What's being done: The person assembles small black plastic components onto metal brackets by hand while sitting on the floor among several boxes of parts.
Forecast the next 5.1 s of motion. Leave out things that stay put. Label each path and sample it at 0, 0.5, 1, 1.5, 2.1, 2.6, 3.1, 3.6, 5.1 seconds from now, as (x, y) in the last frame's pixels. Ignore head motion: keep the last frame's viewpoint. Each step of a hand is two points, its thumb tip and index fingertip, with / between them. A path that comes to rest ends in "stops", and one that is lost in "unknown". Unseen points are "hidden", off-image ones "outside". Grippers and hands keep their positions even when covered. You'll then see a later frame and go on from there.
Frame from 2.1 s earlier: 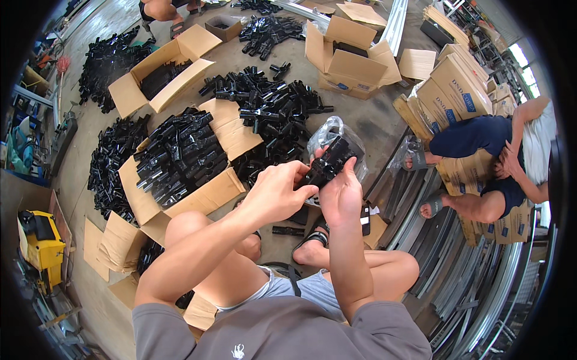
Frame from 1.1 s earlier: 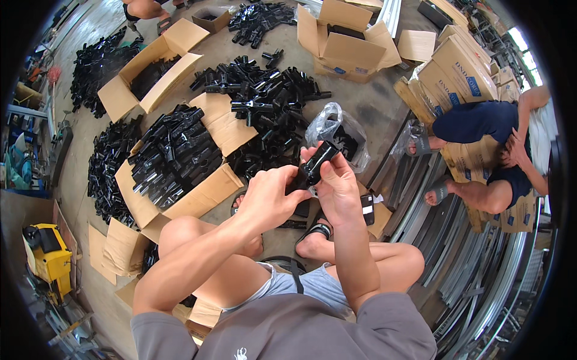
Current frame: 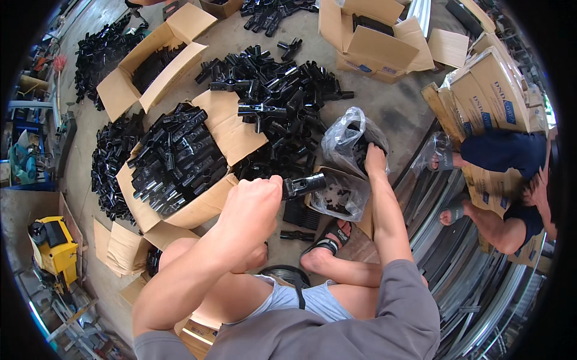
black metal pipe-joint bracket: (293, 187) (292, 187) (294, 193) (288, 174) (302, 177) (302, 174) (306, 190) (310, 192) (332, 202)
left hand: (269, 203)/(270, 194) (265, 200)/(268, 189) (271, 205)/(275, 198) (276, 201)/(282, 162) (302, 214)/(287, 153) (303, 212)/(286, 149) (304, 230)/(290, 166) (311, 235)/(298, 168) (319, 242)/(321, 185)
right hand: (370, 150)/(370, 148) (312, 189)/(312, 183) (307, 199)/(306, 194) (341, 184)/(345, 182) (336, 196)/(333, 194) (347, 171)/(348, 161) (330, 182)/(340, 173) (338, 178)/(345, 167) (364, 191)/(353, 189)

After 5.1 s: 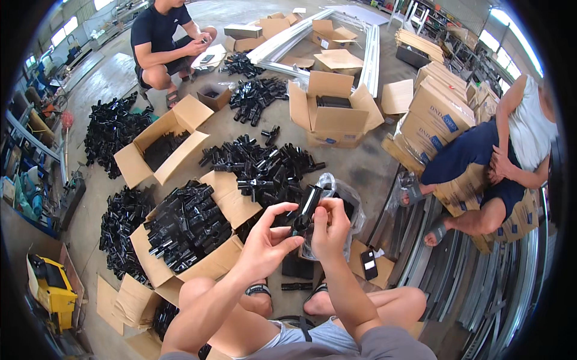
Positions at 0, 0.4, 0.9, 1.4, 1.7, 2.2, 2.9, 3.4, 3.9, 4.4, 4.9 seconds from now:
black metal pipe-joint bracket: (304, 216) (302, 222) (284, 226) (295, 227) (297, 231) (301, 233) (302, 234) (289, 235) (299, 240) (296, 234) (293, 236)
left hand: (301, 242)/(295, 206) (295, 241)/(295, 212) (284, 219)/(289, 225) (293, 249)/(286, 228) (294, 251)/(285, 228) (295, 249)/(291, 235) (298, 254)/(294, 233) (277, 254)/(278, 229) (280, 258)/(285, 232) (280, 253)/(284, 226) (279, 253)/(282, 229)
right hand: (320, 204)/(317, 210) (337, 203)/(320, 205) (282, 245)/(293, 233) (297, 229)/(295, 210) (300, 236)/(301, 216) (307, 235)/(306, 215) (308, 234)/(307, 218) (346, 207)/(345, 210) (339, 206)/(339, 205) (332, 205)/(338, 207) (329, 205)/(331, 203)

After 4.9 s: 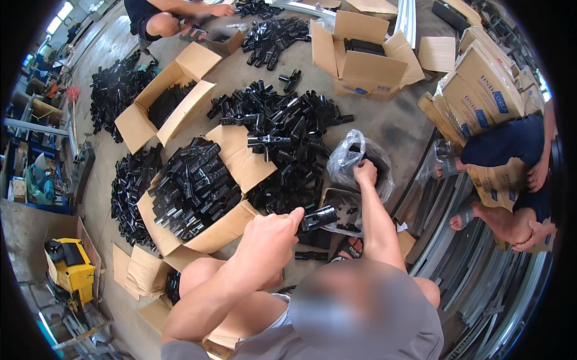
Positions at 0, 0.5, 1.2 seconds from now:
right hand: (358, 167)/(359, 164) (353, 154)/(356, 152) (355, 153)/(357, 150)

